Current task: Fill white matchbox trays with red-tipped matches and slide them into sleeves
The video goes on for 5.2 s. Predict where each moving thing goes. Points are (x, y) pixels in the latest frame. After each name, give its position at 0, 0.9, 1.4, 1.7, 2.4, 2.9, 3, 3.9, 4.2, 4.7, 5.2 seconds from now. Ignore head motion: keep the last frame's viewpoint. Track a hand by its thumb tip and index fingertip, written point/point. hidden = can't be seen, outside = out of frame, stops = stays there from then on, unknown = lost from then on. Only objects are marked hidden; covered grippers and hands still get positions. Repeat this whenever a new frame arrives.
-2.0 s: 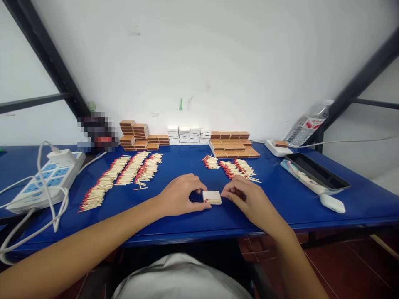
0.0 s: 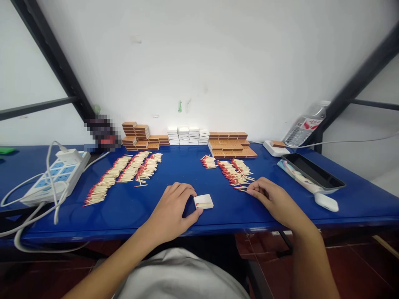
white matchbox tray: (203, 202) (199, 197) (191, 191) (187, 193) (189, 197) (190, 198) (190, 196) (188, 195) (189, 196) (196, 205) (197, 205)
small bunch of red-tipped matches: (243, 189) (205, 210) (207, 202) (204, 191) (203, 189) (201, 186) (195, 189) (189, 196) hidden hidden hidden
left hand: (199, 208)/(197, 200) (198, 204)/(194, 197) (190, 196)/(187, 193) (185, 198)/(182, 194) (186, 203)/(184, 196) (187, 204)/(184, 197) (187, 204)/(184, 197) (188, 202)/(186, 194) (188, 203)/(185, 195) (191, 212)/(192, 202) (191, 212)/(192, 201)
right hand: (248, 188)/(250, 194) (212, 205)/(216, 207) (207, 201)/(210, 205) (206, 191)/(207, 192) (204, 188)/(201, 186) (202, 181)/(201, 182) (198, 183)/(198, 184) (190, 189)/(189, 189) (197, 190)/(193, 189) (251, 188)/(253, 189) (247, 188)/(248, 191)

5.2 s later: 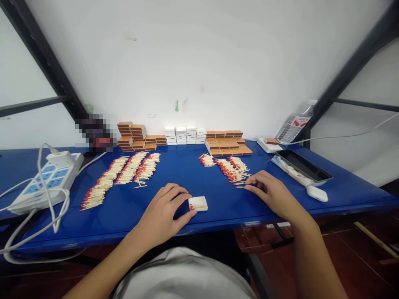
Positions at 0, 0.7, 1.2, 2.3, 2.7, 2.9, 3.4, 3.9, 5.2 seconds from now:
small bunch of red-tipped matches: (241, 186) (240, 186) (200, 200) hidden hidden hidden hidden hidden hidden
small bunch of red-tipped matches: hidden hidden hidden (240, 183) (240, 183) (240, 184) (239, 187) (202, 200) hidden
right hand: (245, 184)/(246, 187) (245, 184)/(245, 189) (208, 196)/(207, 200) (248, 181)/(248, 184) (247, 181)/(249, 186) (246, 181)/(248, 187) (243, 183)/(244, 188) (211, 195)/(210, 200) (252, 175)/(253, 178)

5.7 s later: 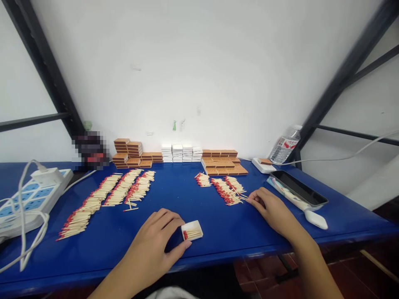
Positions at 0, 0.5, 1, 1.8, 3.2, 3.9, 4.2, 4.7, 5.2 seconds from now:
small bunch of red-tipped matches: (244, 198) (244, 197) (193, 230) hidden hidden hidden hidden hidden hidden
small bunch of red-tipped matches: hidden hidden hidden hidden (241, 191) (242, 192) (244, 194) (209, 224) hidden
right hand: (248, 197)/(252, 203) (250, 196)/(252, 201) (200, 226)/(201, 232) (247, 194)/(246, 192) (245, 191)/(244, 192) (245, 192)/(244, 194) (249, 192)/(251, 197) (217, 220)/(217, 224) (214, 211)/(212, 214)

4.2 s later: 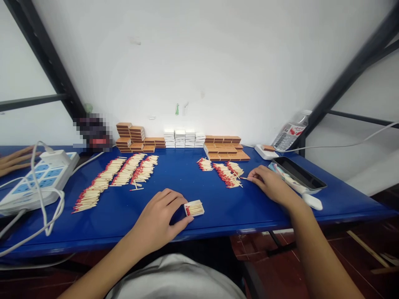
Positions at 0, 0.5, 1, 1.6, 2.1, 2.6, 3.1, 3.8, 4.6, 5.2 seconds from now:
small bunch of red-tipped matches: (244, 178) (209, 202) hidden hidden hidden hidden hidden hidden hidden hidden
small bunch of red-tipped matches: hidden hidden hidden (235, 186) (235, 188) (233, 187) (232, 187) (203, 205) hidden hidden
right hand: (249, 176)/(250, 180) (217, 199)/(217, 203) (214, 191)/(212, 194) (241, 182)/(244, 186) (240, 187)/(242, 191) (238, 187)/(234, 188) (236, 186)/(234, 188) (211, 201)/(211, 204) (240, 185)/(241, 185) (237, 185)/(239, 191)

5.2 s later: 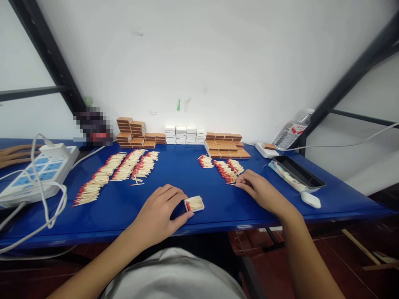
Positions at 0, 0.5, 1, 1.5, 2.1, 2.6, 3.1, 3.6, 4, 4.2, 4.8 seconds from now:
small bunch of red-tipped matches: (233, 184) (230, 184) (206, 198) hidden hidden hidden hidden hidden hidden hidden hidden
small bunch of red-tipped matches: hidden hidden hidden hidden (237, 181) (235, 184) (235, 184) (234, 183) (233, 185) (229, 188) (196, 202)
right hand: (237, 182)/(239, 187) (234, 181)/(232, 186) (212, 195)/(212, 199) (231, 180)/(232, 183) (243, 181)/(244, 186) (239, 182)/(238, 182) (240, 181)/(241, 185) (238, 183)/(237, 185) (238, 183)/(239, 189) (236, 185)/(237, 191) (202, 202)/(201, 207)

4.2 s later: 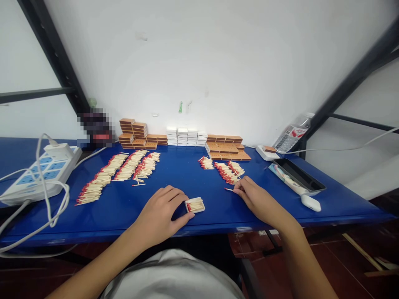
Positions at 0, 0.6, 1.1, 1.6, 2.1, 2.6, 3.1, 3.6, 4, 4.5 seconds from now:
small bunch of red-tipped matches: (230, 190) (197, 204) hidden hidden hidden hidden hidden hidden hidden hidden
small bunch of red-tipped matches: hidden hidden (236, 184) (236, 184) (229, 188) (202, 199) (205, 201) (206, 206) (204, 198) (202, 198)
right hand: (237, 187)/(238, 193) (202, 204)/(202, 208) (243, 183)/(243, 183) (240, 183)/(238, 185) (235, 185)/(235, 189) (209, 197)/(208, 203) (214, 202)/(208, 206) (212, 203)/(213, 207) (210, 196)/(210, 200) (208, 197)/(207, 201)

